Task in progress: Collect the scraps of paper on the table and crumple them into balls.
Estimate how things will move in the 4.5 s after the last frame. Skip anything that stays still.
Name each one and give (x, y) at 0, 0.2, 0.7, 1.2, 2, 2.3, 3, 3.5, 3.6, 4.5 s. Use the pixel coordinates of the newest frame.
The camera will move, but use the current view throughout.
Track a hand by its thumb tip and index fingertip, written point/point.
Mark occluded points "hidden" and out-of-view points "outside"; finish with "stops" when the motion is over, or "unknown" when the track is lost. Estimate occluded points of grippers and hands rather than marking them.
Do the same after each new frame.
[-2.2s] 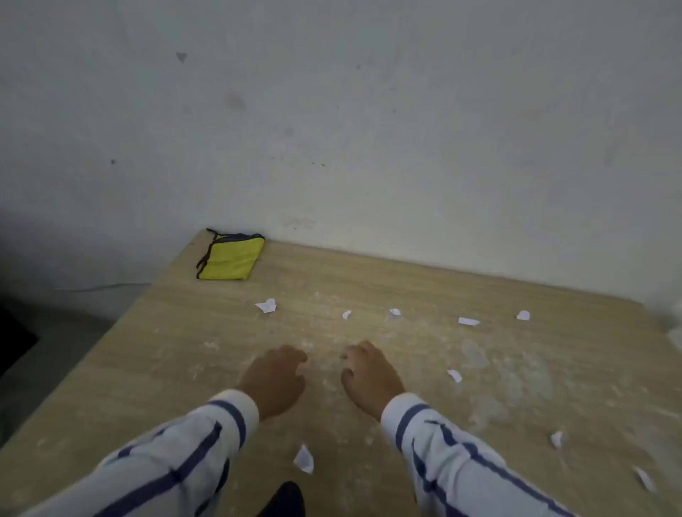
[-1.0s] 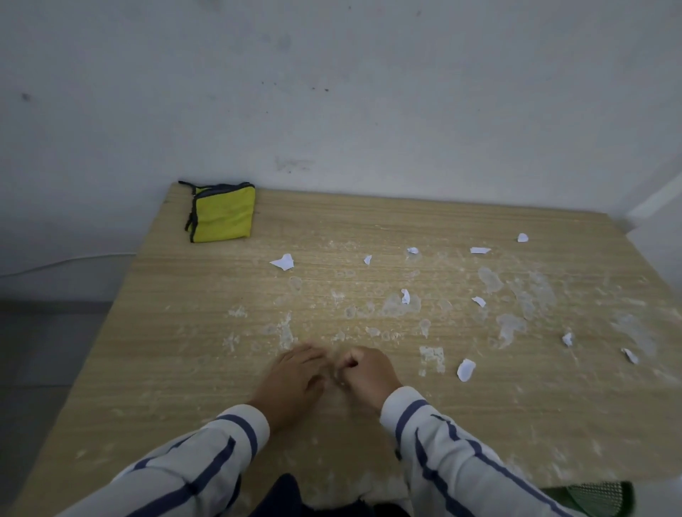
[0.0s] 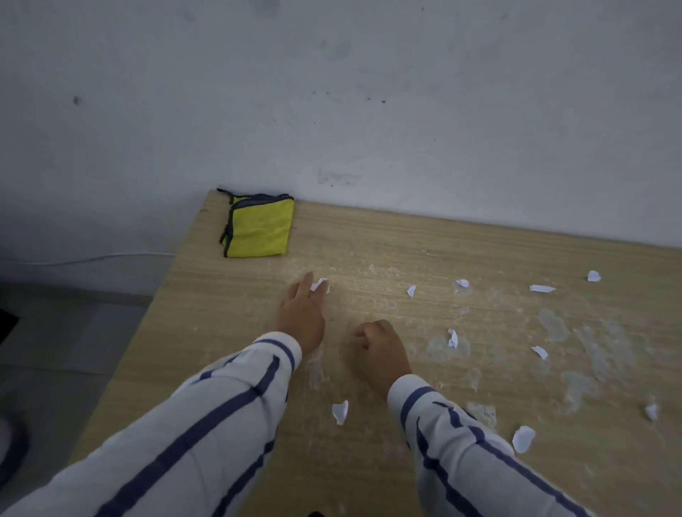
white paper scrap: (340, 411) (340, 411) (340, 411) (340, 411) (340, 411) (340, 411) (347, 408) (366, 422) (369, 422) hidden
white paper scrap: (320, 285) (331, 307) (360, 365) (353, 370) (344, 378) (344, 378) hidden hidden hidden hidden
small white paper scrap: (453, 339) (453, 339) hidden hidden (406, 355) (364, 376) hidden hidden hidden hidden
left hand: (311, 310)/(323, 278) (318, 301)/(326, 289) (346, 402)/(360, 367) (379, 338)/(379, 323) (371, 320)/(384, 322) (348, 365)/(353, 362) (336, 405)/(347, 401) (345, 418)/(364, 387) (355, 418)/(370, 388) (476, 431)/(450, 400)
right hand: (364, 338)/(356, 336) (371, 336)/(363, 329) (448, 347)/(450, 320) (439, 356)/(432, 352) (413, 352)/(401, 350) (364, 376)/(357, 380) (345, 408)/(350, 399) (369, 417)/(376, 395) (385, 414)/(388, 389) (531, 443)/(507, 423)

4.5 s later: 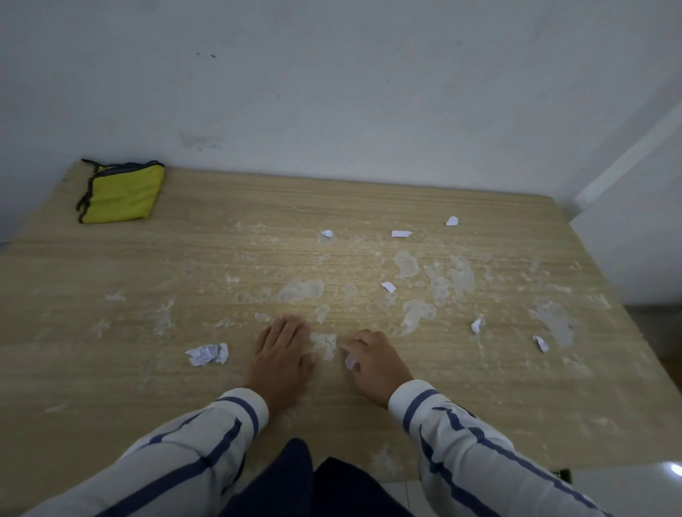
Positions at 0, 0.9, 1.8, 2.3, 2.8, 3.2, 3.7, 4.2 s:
oval white paper scrap: (351, 362) (398, 318) (234, 348) (224, 344) hidden hidden hidden hidden
left hand: (310, 355)/(300, 335) (391, 291)/(394, 280) (206, 329)/(214, 332) (200, 334)/(208, 321) (298, 323)/(303, 298) (339, 276)/(323, 254) (340, 259)/(323, 240) (323, 241)/(329, 243)
right hand: (356, 358)/(344, 346) (407, 312)/(402, 316) (244, 334)/(231, 346) (224, 342)/(226, 329) (316, 315)/(321, 302) (368, 275)/(371, 265) (394, 236)/(389, 226) (374, 261)/(366, 265)

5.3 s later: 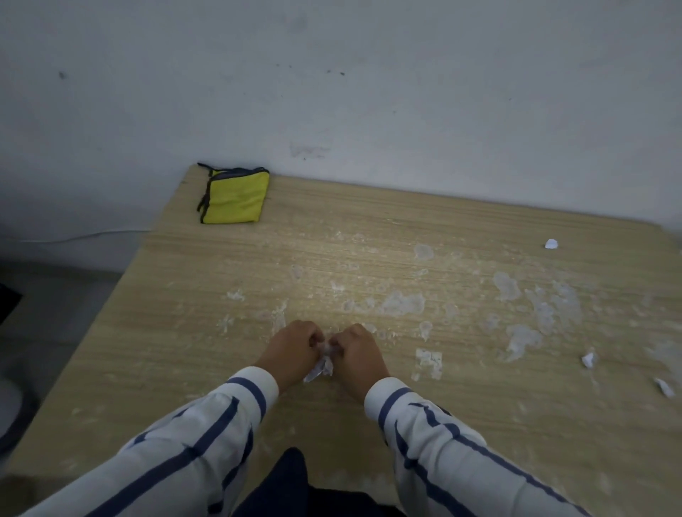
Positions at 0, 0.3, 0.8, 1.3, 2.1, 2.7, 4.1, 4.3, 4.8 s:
left hand: (315, 342)/(320, 341) (346, 340)/(344, 335) (436, 366)/(416, 342) (517, 369)/(494, 345) (573, 373)/(548, 342) (593, 357)/(568, 328) (490, 286)/(490, 291) (419, 292)/(422, 298) (310, 340)/(315, 346)
right hand: (338, 349)/(334, 364) (355, 350)/(353, 352) (450, 351)/(448, 343) (528, 365)/(520, 367) (583, 380)/(571, 375) (644, 374)/(628, 370) (501, 294)/(487, 295) (432, 301)/(419, 301) (334, 346)/(326, 353)

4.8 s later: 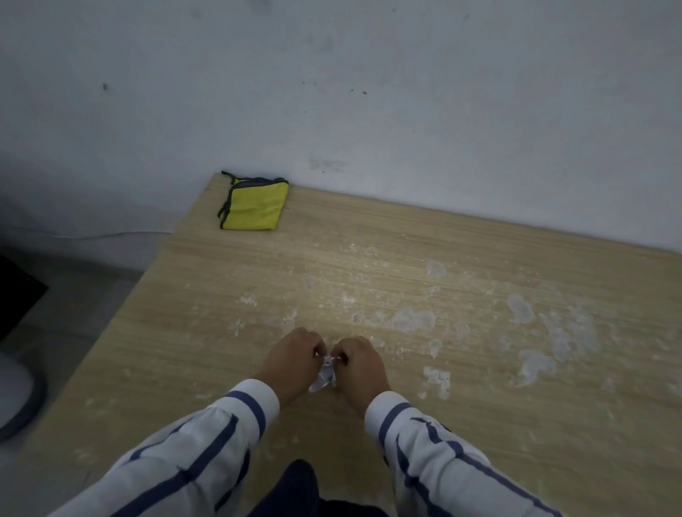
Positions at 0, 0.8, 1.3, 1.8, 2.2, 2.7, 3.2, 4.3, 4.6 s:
left hand: (318, 349)/(323, 356) (303, 363)/(312, 346) (284, 340)/(275, 315) (285, 339)/(281, 318) (292, 342)/(294, 328) (303, 354)/(296, 325) (294, 338)/(295, 333) (289, 334)/(291, 313) (288, 335)/(291, 311)
right hand: (341, 357)/(333, 363) (339, 365)/(334, 361) (325, 330)/(319, 324) (326, 334)/(305, 322) (324, 336)/(305, 319) (325, 338)/(309, 318) (310, 346)/(305, 325) (316, 359)/(318, 352) (303, 330)/(311, 339)

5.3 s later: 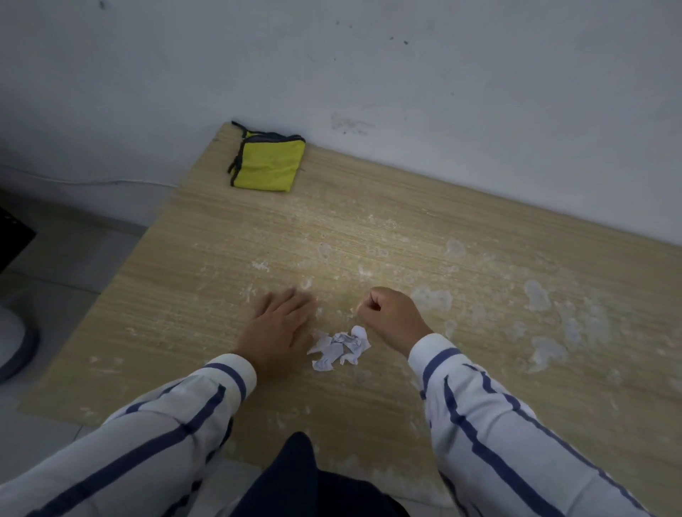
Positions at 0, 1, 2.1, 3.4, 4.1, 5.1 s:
left hand: (315, 328)/(316, 297) (326, 348)/(324, 314) (327, 352)/(331, 333) (389, 310)/(370, 272) (391, 302)/(377, 275) (387, 285)/(380, 287)
right hand: (363, 308)/(373, 318) (339, 342)/(342, 341) (357, 337)/(349, 334) (405, 309)/(402, 314) (398, 288)/(395, 290) (406, 293)/(399, 295)

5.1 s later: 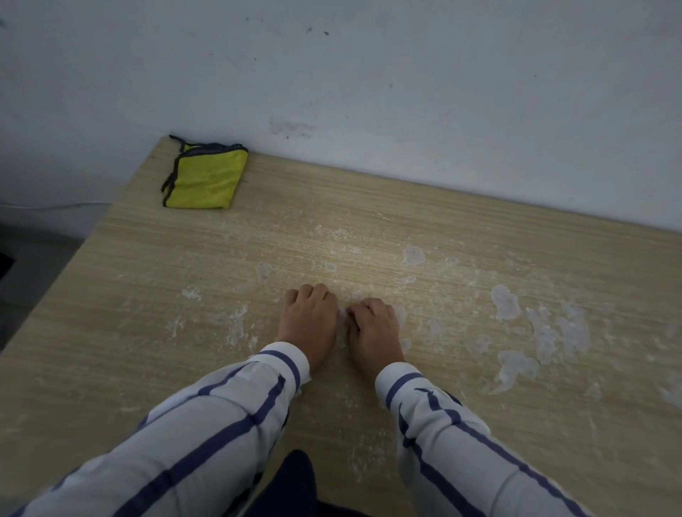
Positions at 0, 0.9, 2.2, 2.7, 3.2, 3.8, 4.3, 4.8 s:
left hand: (331, 305)/(326, 306) (293, 289)/(302, 298) (277, 386)/(282, 349) (288, 382)/(289, 358) (362, 381)/(362, 339) (443, 396)/(427, 344) (471, 397)/(448, 345) (478, 398)/(464, 374)
right hand: (350, 313)/(348, 313) (317, 315)/(315, 292) (292, 375)/(297, 370) (316, 376)/(322, 367) (384, 394)/(385, 391) (456, 393)/(452, 385) (489, 407)/(494, 390) (493, 406)/(495, 392)

